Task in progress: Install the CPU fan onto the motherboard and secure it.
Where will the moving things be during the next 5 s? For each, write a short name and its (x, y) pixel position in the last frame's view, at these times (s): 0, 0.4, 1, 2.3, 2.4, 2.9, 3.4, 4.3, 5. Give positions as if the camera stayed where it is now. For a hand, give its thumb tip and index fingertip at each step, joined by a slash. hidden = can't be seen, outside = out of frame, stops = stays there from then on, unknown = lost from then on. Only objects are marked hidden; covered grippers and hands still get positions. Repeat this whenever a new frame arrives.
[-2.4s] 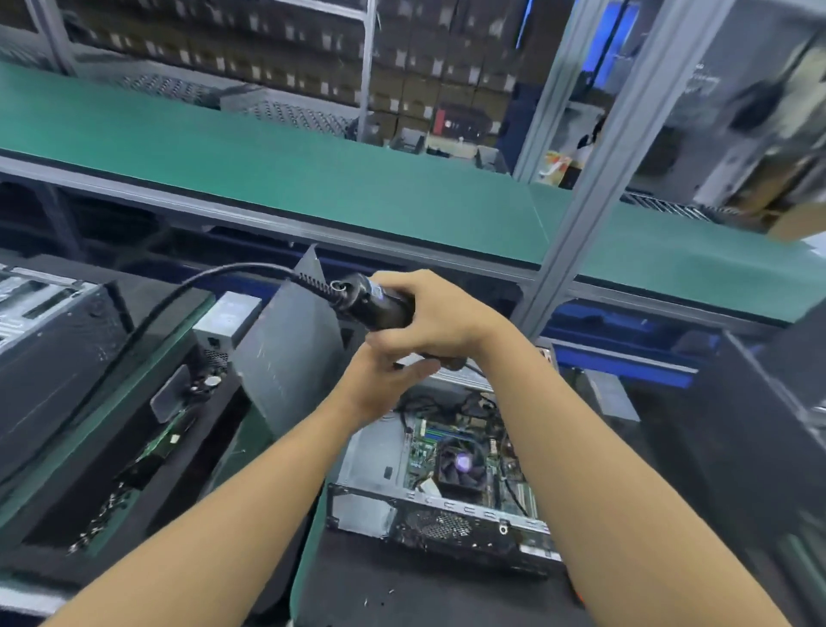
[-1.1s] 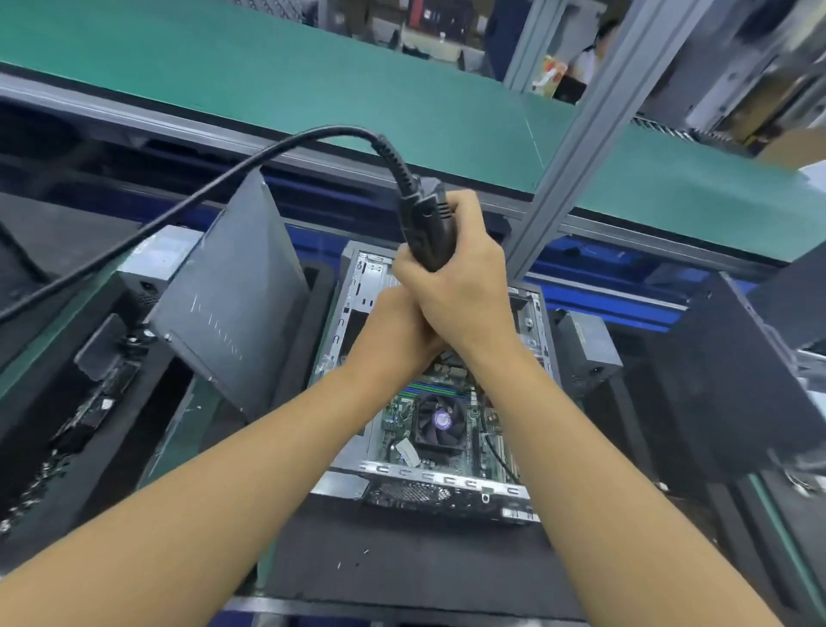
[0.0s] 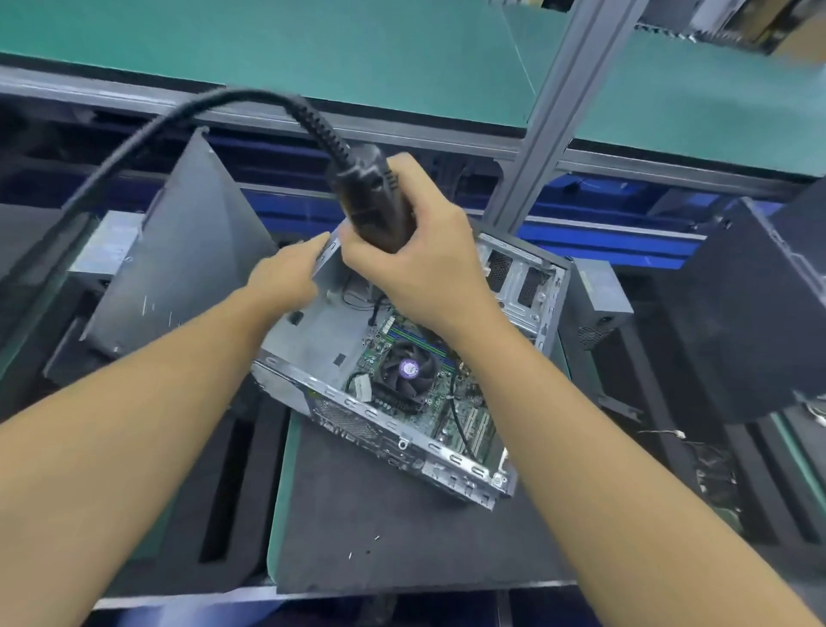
black corded electric screwdriver: (383, 217) (338, 179) (363, 197) (304, 184) (303, 181) (270, 210) (282, 189) (315, 212) (314, 213)
open desktop computer case: (419, 362) (409, 358) (398, 359) (390, 357) (386, 369) (374, 400) stops
left hand: (300, 279)/(320, 249) (415, 411)/(367, 420) (349, 374)/(329, 364) (266, 330)/(300, 313) (265, 336)/(304, 315) (242, 370)/(274, 326) (302, 385)/(303, 340) (316, 432)/(336, 354) (322, 430)/(323, 373)
right hand: (346, 231)/(368, 198) (294, 178)/(316, 166) (321, 198)/(343, 189) (255, 161)/(279, 148) (256, 162)/(283, 152) (221, 187)/(260, 181) (232, 159)/(263, 162) (275, 187)/(304, 199) (270, 183)/(290, 186)

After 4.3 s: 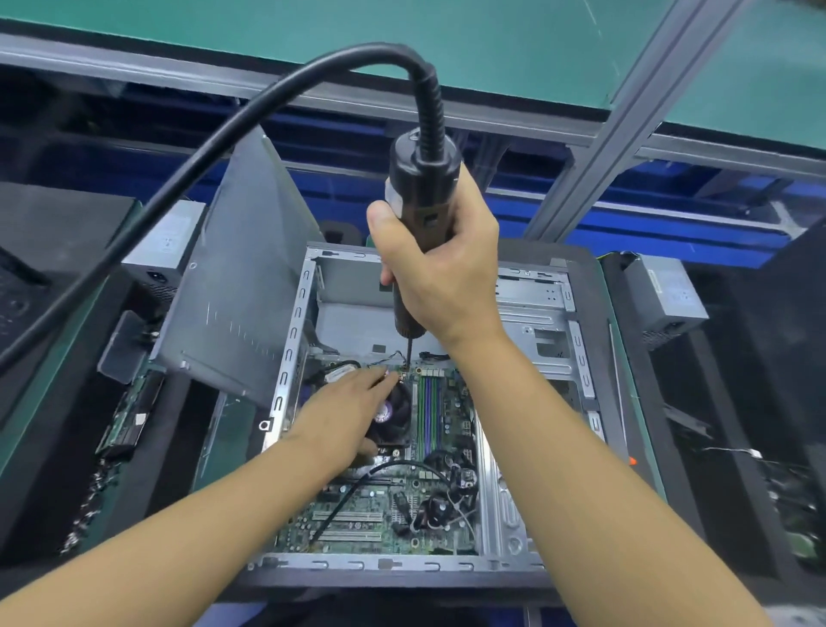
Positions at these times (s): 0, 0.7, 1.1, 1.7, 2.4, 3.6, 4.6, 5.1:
black corded electric screwdriver: (419, 226) (425, 231) (421, 238) (425, 237) (446, 253) (413, 222) (394, 208) (398, 205)
left hand: (377, 443)/(397, 362) (383, 442)/(382, 380) (369, 434)/(412, 374) (361, 437)/(416, 379) (360, 433)/(417, 378) (386, 442)/(389, 371) (388, 447)/(389, 367) (378, 451)/(387, 377)
right hand: (377, 198)/(407, 211) (375, 195)/(402, 200) (375, 206)/(400, 213) (379, 203)/(406, 211) (398, 220)/(422, 222) (371, 208)/(391, 212) (348, 203)/(365, 203) unknown

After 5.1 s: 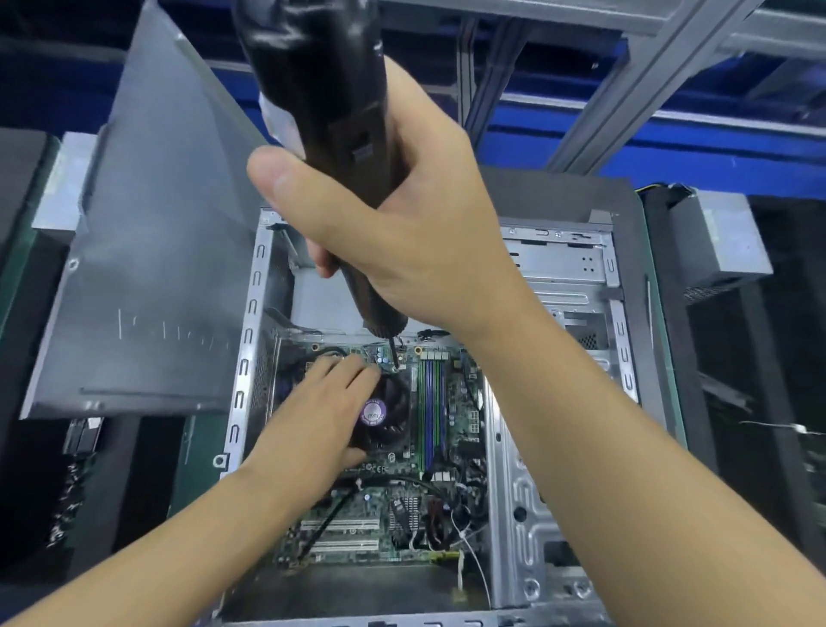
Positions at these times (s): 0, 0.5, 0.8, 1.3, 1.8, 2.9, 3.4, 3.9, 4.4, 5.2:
black corded electric screwdriver: (363, 176) (371, 172) (403, 227) (335, 175) (317, 214) (336, 240) (329, 349) (325, 417) outside outside
left hand: (371, 458)/(379, 370) (378, 447)/(380, 354) (378, 445)/(378, 352) (326, 452)/(364, 390) (328, 455)/(374, 376) (350, 422)/(396, 392) unknown

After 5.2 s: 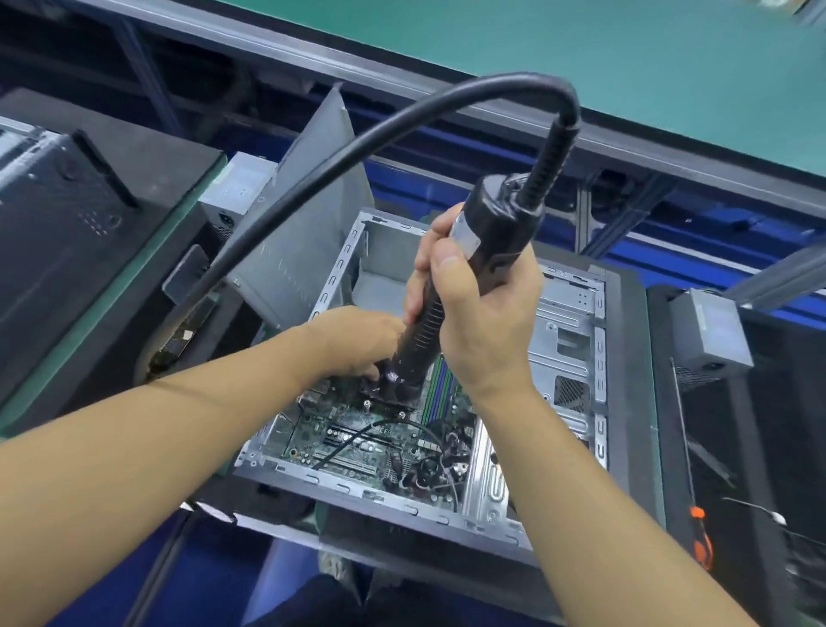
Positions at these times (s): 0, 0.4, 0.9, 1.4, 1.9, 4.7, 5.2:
black corded electric screwdriver: (465, 274) (320, 233) (100, 171) outside outside outside outside
left hand: (384, 372)/(386, 363) (298, 355)/(314, 338) (214, 326)/(218, 311) (140, 294)/(143, 288) (113, 280)/(116, 278) (108, 294)/(98, 297) (128, 316)/(153, 296)
right hand: (433, 243)/(438, 243) (276, 205)/(297, 204) (51, 134)/(80, 140) outside outside outside outside

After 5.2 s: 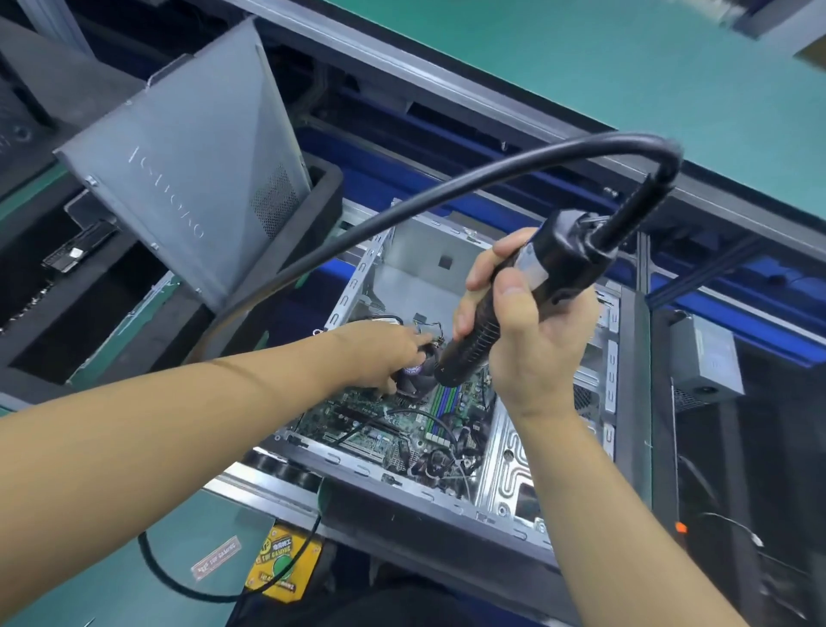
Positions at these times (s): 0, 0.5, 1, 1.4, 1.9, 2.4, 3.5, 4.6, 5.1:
black corded electric screwdriver: (523, 292) (509, 296) (513, 303) (491, 300) (537, 268) (515, 163) (488, 183) (474, 187) (474, 188)
left hand: (399, 383)/(411, 362) (399, 384)/(411, 365) (398, 384)/(408, 368) (401, 386)/(414, 361) (395, 389)/(414, 361) (381, 378)/(428, 358) (386, 388)/(428, 354) (386, 382)/(427, 354) (379, 388)/(425, 353)
right hand: (493, 270)/(499, 263) (477, 272)/(489, 266) (471, 278)/(482, 269) (449, 274)/(463, 282) (514, 237)/(511, 231) (490, 124)/(495, 131) (456, 154)/(465, 158) (438, 155)/(455, 160) (441, 160)/(453, 172)

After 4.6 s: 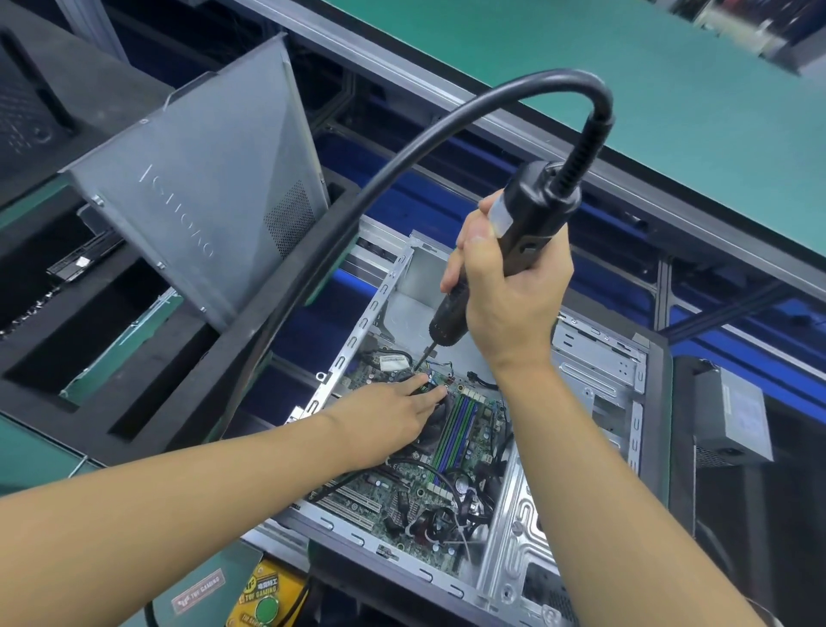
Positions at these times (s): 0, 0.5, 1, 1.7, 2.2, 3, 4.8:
black corded electric screwdriver: (507, 248) (507, 247) (491, 248) (465, 238) (490, 244) (626, 226) (447, 543)
left hand: (391, 425)/(436, 397) (383, 430)/(435, 395) (381, 428)/(435, 395) (386, 416)/(439, 392) (384, 413)/(435, 392) (397, 436)/(456, 373) unknown
right hand: (470, 211)/(488, 217) (472, 215)/(484, 226) (453, 221)/(460, 227) (422, 217)/(441, 227) (451, 222)/(465, 226) (609, 166)/(607, 186) (461, 511)/(431, 495)

